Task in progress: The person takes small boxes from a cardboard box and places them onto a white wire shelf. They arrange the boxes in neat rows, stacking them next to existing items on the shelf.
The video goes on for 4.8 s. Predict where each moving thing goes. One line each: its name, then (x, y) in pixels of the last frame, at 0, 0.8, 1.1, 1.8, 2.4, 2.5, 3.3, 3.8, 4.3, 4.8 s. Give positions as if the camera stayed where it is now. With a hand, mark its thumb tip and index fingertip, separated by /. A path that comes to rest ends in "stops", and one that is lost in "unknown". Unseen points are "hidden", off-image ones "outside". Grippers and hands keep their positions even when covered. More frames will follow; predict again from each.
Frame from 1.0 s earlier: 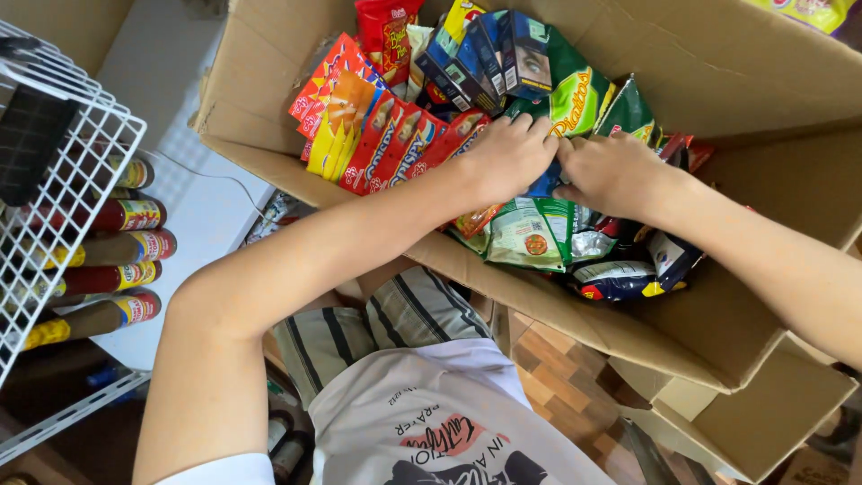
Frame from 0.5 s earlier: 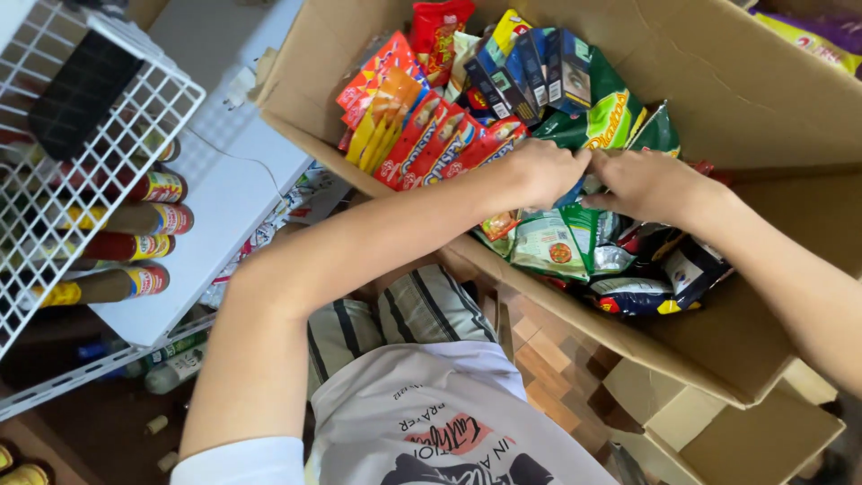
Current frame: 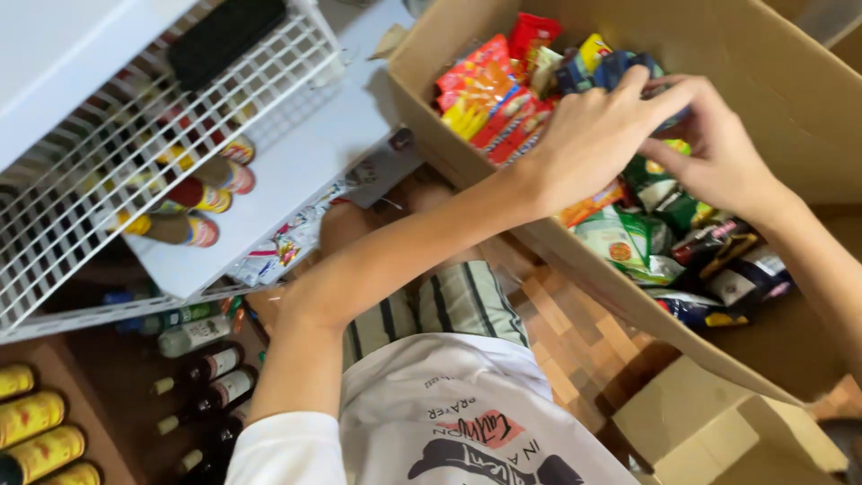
bunch of blue cigarette packs: (665, 108) outside outside outside outside outside outside outside outside outside
left hand: (630, 130)/(674, 89) outside unknown
right hand: (639, 146)/(653, 95) outside outside outside outside outside outside outside outside outside

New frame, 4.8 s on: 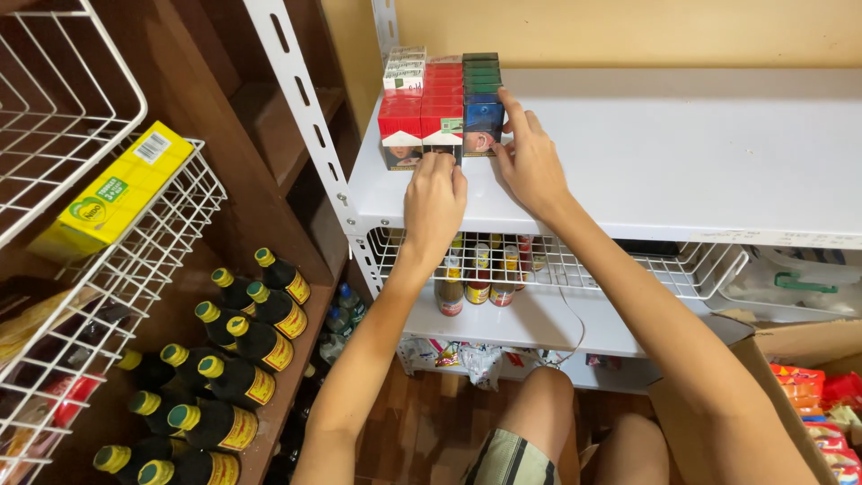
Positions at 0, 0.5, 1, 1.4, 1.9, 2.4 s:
left hand: (457, 169)/(451, 167) (463, 173)/(461, 168) (444, 168)/(441, 166) (416, 169)/(413, 164) (422, 167)/(418, 165) (623, 233)/(625, 226)
right hand: (497, 147)/(504, 87) (497, 145)/(516, 103) (493, 149)/(503, 145) (467, 175)/(474, 171) (467, 177)/(467, 172) (632, 265)/(644, 252)

